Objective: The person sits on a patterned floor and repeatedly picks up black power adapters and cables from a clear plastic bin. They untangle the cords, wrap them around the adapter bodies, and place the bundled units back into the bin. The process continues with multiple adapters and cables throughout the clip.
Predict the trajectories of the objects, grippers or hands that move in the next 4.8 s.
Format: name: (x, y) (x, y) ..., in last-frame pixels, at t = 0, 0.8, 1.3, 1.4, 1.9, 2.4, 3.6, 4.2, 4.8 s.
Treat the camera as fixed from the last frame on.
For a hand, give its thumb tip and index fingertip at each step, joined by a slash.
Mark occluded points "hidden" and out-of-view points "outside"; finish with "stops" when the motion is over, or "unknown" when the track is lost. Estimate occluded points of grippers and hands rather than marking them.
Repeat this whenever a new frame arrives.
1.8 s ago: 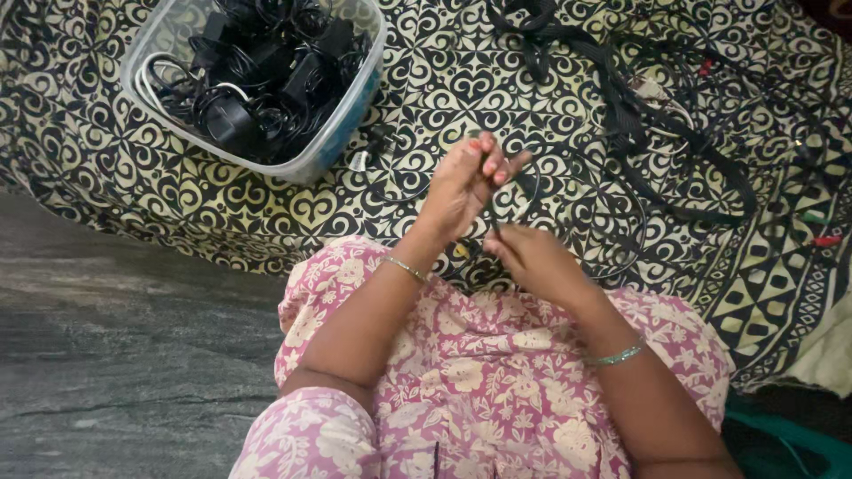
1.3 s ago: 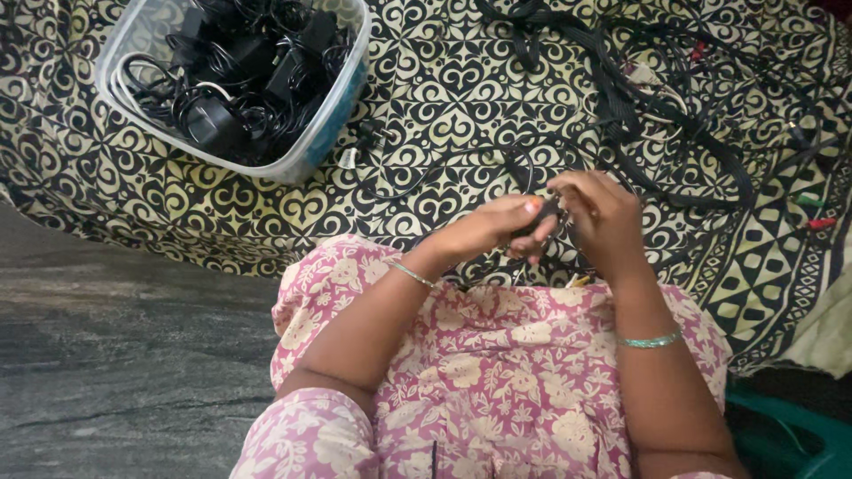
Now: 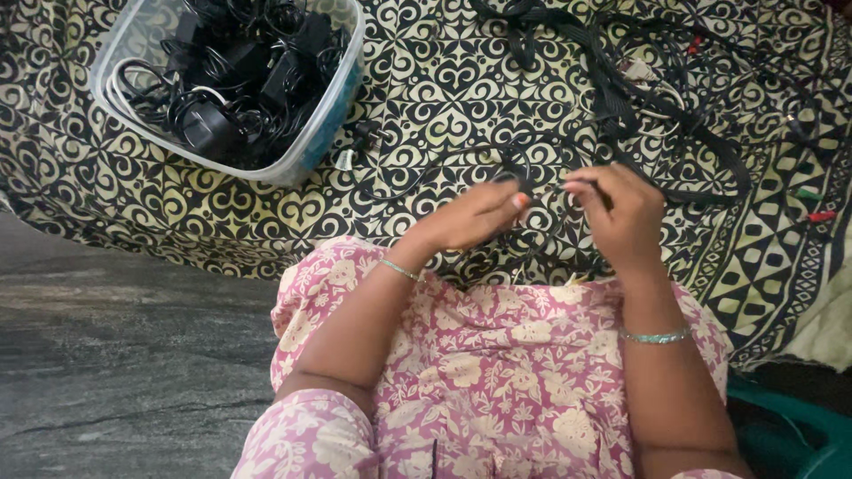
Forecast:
black USB cable: (522, 190) (526, 214) (512, 201) (513, 199) (532, 198) (524, 193) (530, 194) (239, 71) outside
black RCA cable with yellow and white plugs: (526, 250) (526, 250) (526, 250) (526, 250) (526, 250) (526, 250) (526, 250) (526, 250) (539, 220)
left hand: (523, 201)/(513, 215) (533, 220)/(514, 225) (508, 178)/(510, 205) (508, 173)/(515, 201) (516, 176)/(508, 185) (519, 181)/(507, 183) (518, 184)/(531, 165) (247, 94)/(218, 87) (470, 151)/(467, 130)
right hand: (564, 184)/(567, 178) (565, 195)/(562, 188) (536, 193)/(528, 182) (534, 195)/(535, 182) (536, 200)/(540, 151) (525, 213)/(535, 182) (521, 204)/(527, 178) (561, 176)/(555, 163) (534, 186)/(525, 190)

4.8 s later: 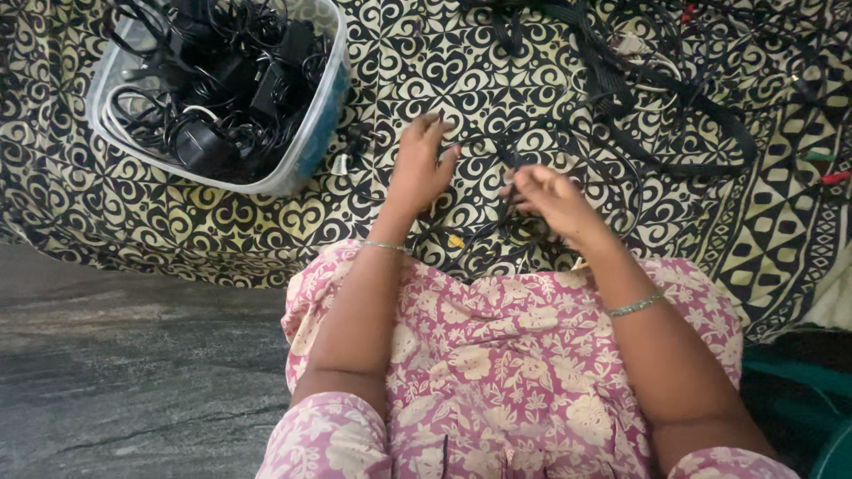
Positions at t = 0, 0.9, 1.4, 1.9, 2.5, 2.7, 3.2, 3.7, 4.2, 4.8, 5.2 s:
black RCA cable with yellow and white plugs: (509, 213) (616, 187) (569, 169) (440, 149) (722, 184) (729, 170) (583, 149) (604, 143) (527, 145) (493, 167) (495, 179)
black power cord with white tag: (473, 138) (552, 143) (505, 142) stops
left hand: (453, 147)/(448, 125) (552, 262)/(551, 229) (486, 158)/(490, 171) (156, 183)/(168, 155) (564, 221)/(566, 164) (544, 193)/(559, 176) (328, 133)/(338, 143) (478, 162)/(487, 168) (476, 178)/(476, 202) (492, 176)/(493, 183) (492, 178)/(500, 202)
right hand: (520, 176)/(512, 181) (695, 122)/(697, 105) (590, 153)/(586, 140) (518, 201)/(527, 193) (634, 117)/(590, 149) (719, 92)/(678, 134) (771, 200)/(772, 199) (765, 51)/outside (541, 149)/(534, 157) (495, 203)/(507, 197) (516, 175)/(509, 182)

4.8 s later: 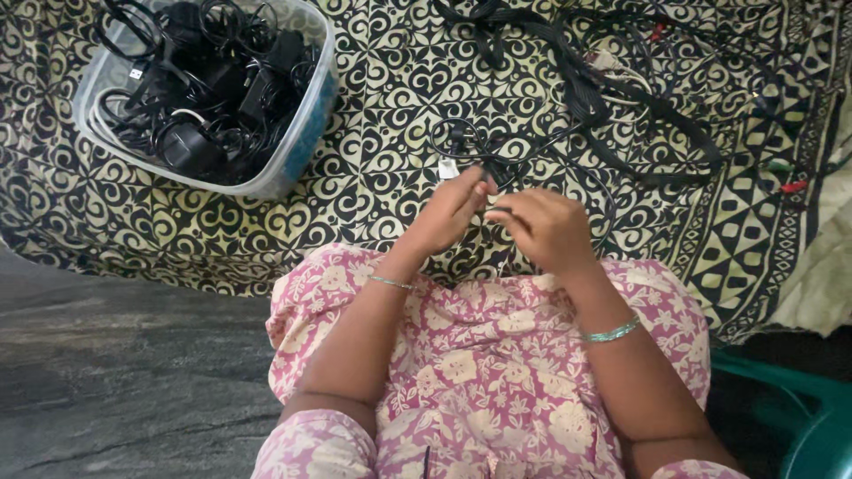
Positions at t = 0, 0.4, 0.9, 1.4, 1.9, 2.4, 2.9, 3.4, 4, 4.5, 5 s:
black RCA cable with yellow and white plugs: (493, 190) (493, 202) (459, 185) (506, 201) (493, 211) (453, 178) (503, 208) (489, 195) (479, 189) (496, 221) (442, 170)
left hand: (484, 186)/(486, 193) (485, 189)/(493, 213) (467, 168)/(470, 149) (500, 197)/(502, 218) (484, 202)/(502, 227) (456, 162)/(464, 162) (499, 198)/(512, 218) (477, 198)/(495, 196) (484, 194)/(475, 183) (493, 206)/(505, 232) (433, 156)/(447, 144)
right hand: (488, 215)/(500, 208) (509, 186)/(501, 193) (463, 230)/(469, 222) (511, 204)/(526, 197) (509, 191)/(501, 205) (468, 226)/(471, 217) (523, 195)/(529, 193) (508, 189)/(489, 194) (488, 226)/(499, 220) (518, 212)/(507, 221) (458, 238)/(468, 230)

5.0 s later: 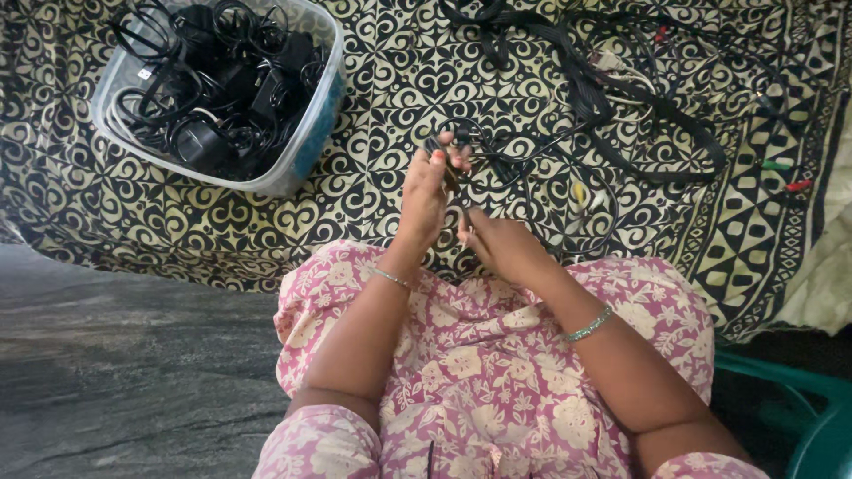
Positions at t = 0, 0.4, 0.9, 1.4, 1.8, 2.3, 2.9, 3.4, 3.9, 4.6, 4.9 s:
black RCA cable with yellow and white plugs: (446, 165) (484, 182) (493, 215) (452, 165) (494, 202) (493, 205) (524, 213) (523, 194) (506, 189) (518, 199) (515, 197)
left hand: (437, 151)/(451, 139) (494, 194)/(482, 189) (488, 194)/(500, 224) (461, 170)/(459, 159) (491, 188)/(484, 200) (477, 173)/(503, 193) (537, 233)/(523, 204) (504, 193)/(502, 170) (494, 183)/(490, 181) (501, 191)/(507, 166) (498, 188)/(489, 186)
right hand: (461, 233)/(471, 226) (497, 225)/(506, 213) (530, 178)/(530, 177) (463, 239)/(467, 226) (491, 220)/(495, 207) (487, 205)/(501, 187) (551, 166)/(537, 187) (516, 185)/(546, 151) (508, 199)/(512, 158) (512, 211)/(509, 197) (507, 203)/(524, 169)

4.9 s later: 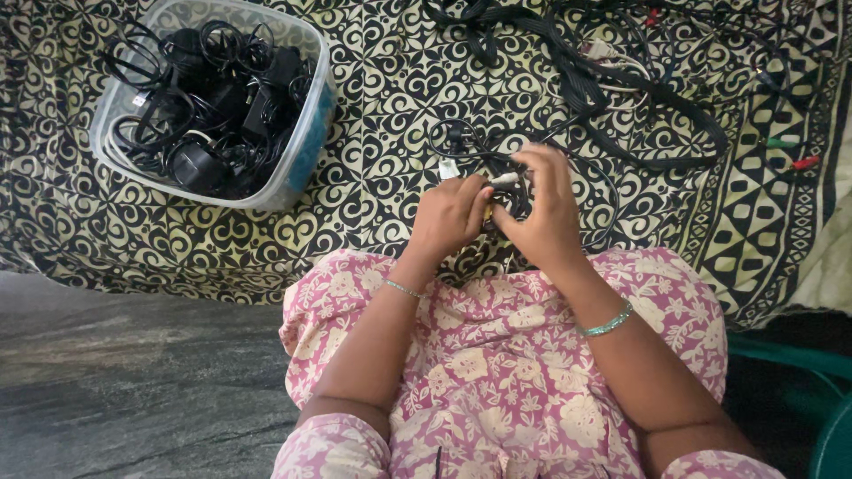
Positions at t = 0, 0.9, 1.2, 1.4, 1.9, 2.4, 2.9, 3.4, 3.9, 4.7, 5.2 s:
black RCA cable with yellow and white plugs: (506, 197) (497, 202) (497, 202) (498, 201) (492, 197) (488, 201) (491, 199) (492, 207) (486, 190) (313, 145) (208, 132)
left hand: (488, 190)/(480, 188) (489, 196)/(477, 184) (492, 197)/(481, 183) (494, 196)/(484, 179) (487, 189)/(478, 175) (487, 191)/(480, 176) (490, 195)/(481, 171) (487, 190)/(479, 183) (468, 177)/(464, 177) (292, 146)/(307, 150) (255, 137)/(203, 101)
right hand: (498, 204)/(512, 169) (497, 207)/(491, 200) (500, 207)/(498, 189) (499, 207)/(495, 186) (499, 196)/(496, 188) (496, 210)/(486, 186) (497, 207)/(492, 189) (500, 213)/(486, 196) (487, 221)/(489, 185) (491, 185)/(496, 164) (478, 191)/(478, 175)

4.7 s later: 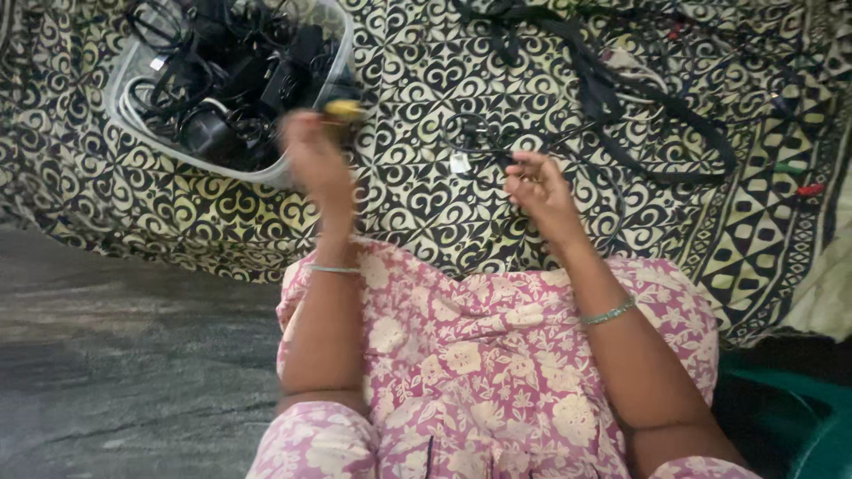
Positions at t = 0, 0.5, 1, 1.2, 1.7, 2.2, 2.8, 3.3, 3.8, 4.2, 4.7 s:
black RCA cable with yellow and white plugs: (338, 120) (232, 96) (253, 91) (262, 86) (259, 93) (240, 95) stops
black power cord with white tag: (506, 152) (506, 152) (506, 152) (506, 152) (506, 152) (514, 169) (608, 172) (609, 159) (580, 124) (493, 198) (507, 176)
left hand: (313, 121)/(327, 126) (275, 108)/(226, 67) (291, 109)/(248, 76) (285, 114)/(247, 81) (298, 125)/(261, 99) (491, 228)/(493, 188) (449, 164)/(448, 165) (331, 139)/(344, 142) (393, 139)/(406, 144) (488, 212)/(494, 199) (477, 196)/(478, 204)
right hand: (508, 180)/(514, 160) (493, 185)/(495, 170) (540, 166)/(543, 157) (601, 143)/(604, 133) (556, 177)/(568, 171) (517, 208)/(525, 189) outside unknown

